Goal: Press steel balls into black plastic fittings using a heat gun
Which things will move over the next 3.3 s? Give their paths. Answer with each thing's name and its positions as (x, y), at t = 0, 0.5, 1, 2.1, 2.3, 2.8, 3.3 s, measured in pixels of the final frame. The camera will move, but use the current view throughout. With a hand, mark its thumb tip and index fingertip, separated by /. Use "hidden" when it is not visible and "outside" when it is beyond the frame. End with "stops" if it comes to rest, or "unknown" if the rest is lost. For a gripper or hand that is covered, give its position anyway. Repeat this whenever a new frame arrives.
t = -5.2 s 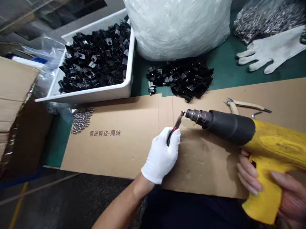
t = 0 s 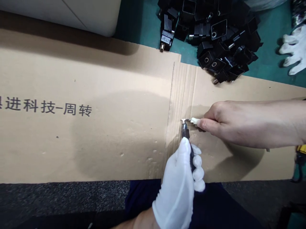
red and black pliers: (187, 140) (187, 143) (185, 143) (182, 144) stops
left hand: (187, 138)/(199, 152) (183, 139)/(200, 152) (180, 140)/(197, 153) (178, 141)/(196, 154) (177, 142)/(196, 153) (176, 142)/(196, 153) (176, 143)/(193, 152)
right hand: (195, 123)/(219, 135) (196, 123)/(221, 139) (200, 127)/(206, 134) (199, 129)/(194, 118) (199, 130)/(193, 119) (198, 131)/(194, 119) (195, 132)/(192, 121)

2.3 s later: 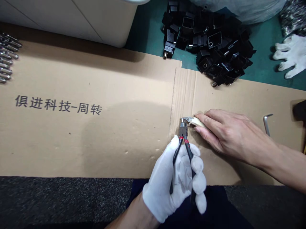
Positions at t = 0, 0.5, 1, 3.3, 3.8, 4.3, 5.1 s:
red and black pliers: (184, 142) (184, 142) (184, 142) outside outside outside outside
cream-handled cutters: (197, 123) (197, 123) (195, 123) hidden hidden (117, 135) outside
small metal insert: (183, 120) (183, 120) (183, 119) outside outside outside outside
left hand: (179, 141)/(197, 150) (178, 141)/(197, 150) (178, 142)/(195, 149) outside outside outside outside

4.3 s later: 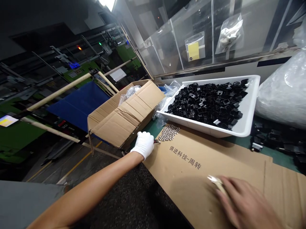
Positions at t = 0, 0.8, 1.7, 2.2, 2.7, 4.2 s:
red and black pliers: (155, 141) (155, 143) (154, 146) (155, 145) (153, 147) (152, 152)
cream-handled cutters: (218, 184) (163, 147) (167, 146) (165, 145) (163, 146) (160, 147)
left hand: (154, 143)/(150, 141) (152, 143)/(150, 143) (154, 148)/(150, 147) (155, 148)/(151, 147) (153, 150)/(149, 150) (153, 155)/(149, 155)
right hand: (221, 193)/(217, 180) (163, 150)/(166, 145) (167, 149)/(171, 143) (165, 149)/(168, 144) (164, 148)/(167, 144) (162, 148)/(166, 146)

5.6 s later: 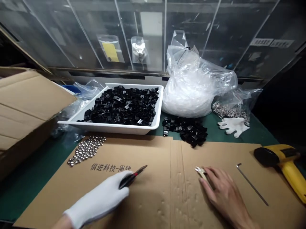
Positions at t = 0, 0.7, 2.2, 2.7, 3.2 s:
yellow heat gun: (285, 162) (285, 162) (285, 162) (292, 162) (304, 163)
red and black pliers: hidden hidden (184, 166) (193, 172) (202, 182)
cream-handled cutters: (204, 176) (214, 176) (224, 174) stops
black plastic fitting: hidden hidden (191, 153) (200, 159) (209, 171)
right hand: (203, 180)/(202, 169) (214, 177)/(214, 168) (283, 181)/(301, 175) unknown

